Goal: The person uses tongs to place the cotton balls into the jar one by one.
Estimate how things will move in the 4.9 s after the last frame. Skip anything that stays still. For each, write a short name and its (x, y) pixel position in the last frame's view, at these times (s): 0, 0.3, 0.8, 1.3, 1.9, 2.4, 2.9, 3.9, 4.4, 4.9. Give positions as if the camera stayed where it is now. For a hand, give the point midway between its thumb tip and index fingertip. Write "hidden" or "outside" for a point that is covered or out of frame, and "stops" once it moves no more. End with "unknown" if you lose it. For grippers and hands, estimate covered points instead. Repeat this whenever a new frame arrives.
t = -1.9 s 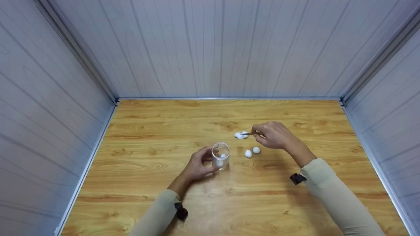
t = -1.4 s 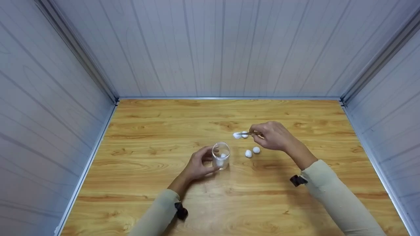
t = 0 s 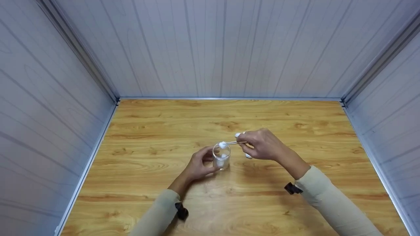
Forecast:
metal tweezers: (236, 142) (235, 143) (236, 144) (238, 141) (248, 135) (254, 132) (257, 129) (254, 132) stops
right hand: (237, 142) (236, 143) (237, 144) (239, 141) (247, 136) (253, 133) (255, 130) (255, 133) (255, 135) (254, 137)

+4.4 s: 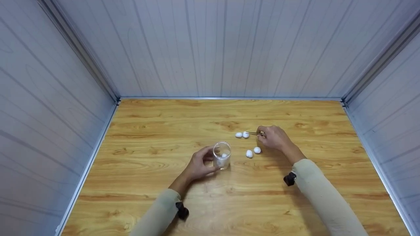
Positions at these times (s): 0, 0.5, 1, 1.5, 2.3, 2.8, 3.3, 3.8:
white cotton ball: (245, 134) (245, 134) (245, 134) (246, 135) (247, 131) (248, 127) (247, 126) (244, 127)

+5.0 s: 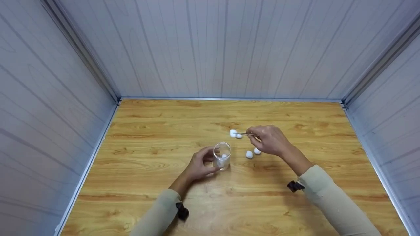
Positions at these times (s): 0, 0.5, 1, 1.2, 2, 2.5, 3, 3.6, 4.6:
metal tweezers: (246, 134) (240, 138) (237, 142) (237, 143) (237, 144) (242, 140) (249, 135) stops
white cotton ball: (233, 133) (227, 137) (223, 142) (223, 144) (220, 156) stops
right hand: (246, 135) (241, 138) (238, 142) (238, 144) (239, 145) (244, 140) (249, 135) stops

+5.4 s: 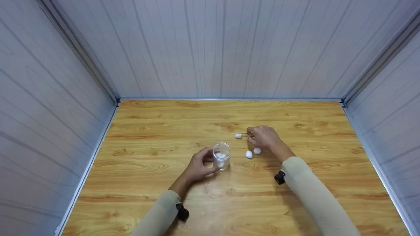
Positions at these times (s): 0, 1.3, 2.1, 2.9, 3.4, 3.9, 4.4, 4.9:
metal tweezers: (247, 135) (246, 135) (248, 130) (247, 129) (243, 132) (240, 135) (236, 141) (235, 144)
white cotton ball: (238, 136) (239, 136) (239, 131) (237, 130) (232, 131) (228, 134) (224, 141) (222, 145)
right hand: (246, 135) (247, 135) (248, 131) (247, 130) (243, 131) (240, 135) (237, 141) (236, 144)

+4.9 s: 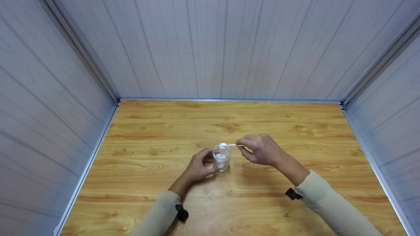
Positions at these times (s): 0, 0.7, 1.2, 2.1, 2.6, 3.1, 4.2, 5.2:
metal tweezers: (236, 146) (237, 146) (244, 144) (260, 144) (265, 145) (268, 145) (267, 150) (267, 145)
right hand: (236, 145) (237, 146) (245, 144) (262, 144) (265, 145) (269, 146) (267, 151) (269, 145)

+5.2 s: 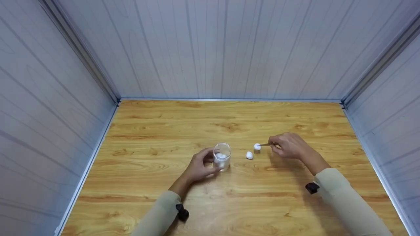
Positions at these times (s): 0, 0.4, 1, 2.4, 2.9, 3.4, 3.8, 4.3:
metal tweezers: (267, 144) (267, 141) (264, 138) (247, 141) (241, 144) stops
white cotton ball: (257, 147) (257, 142) (253, 139) (235, 143) (229, 146) (225, 147) (225, 149) hidden
right hand: (269, 145) (269, 142) (266, 138) (248, 141) (243, 144) stops

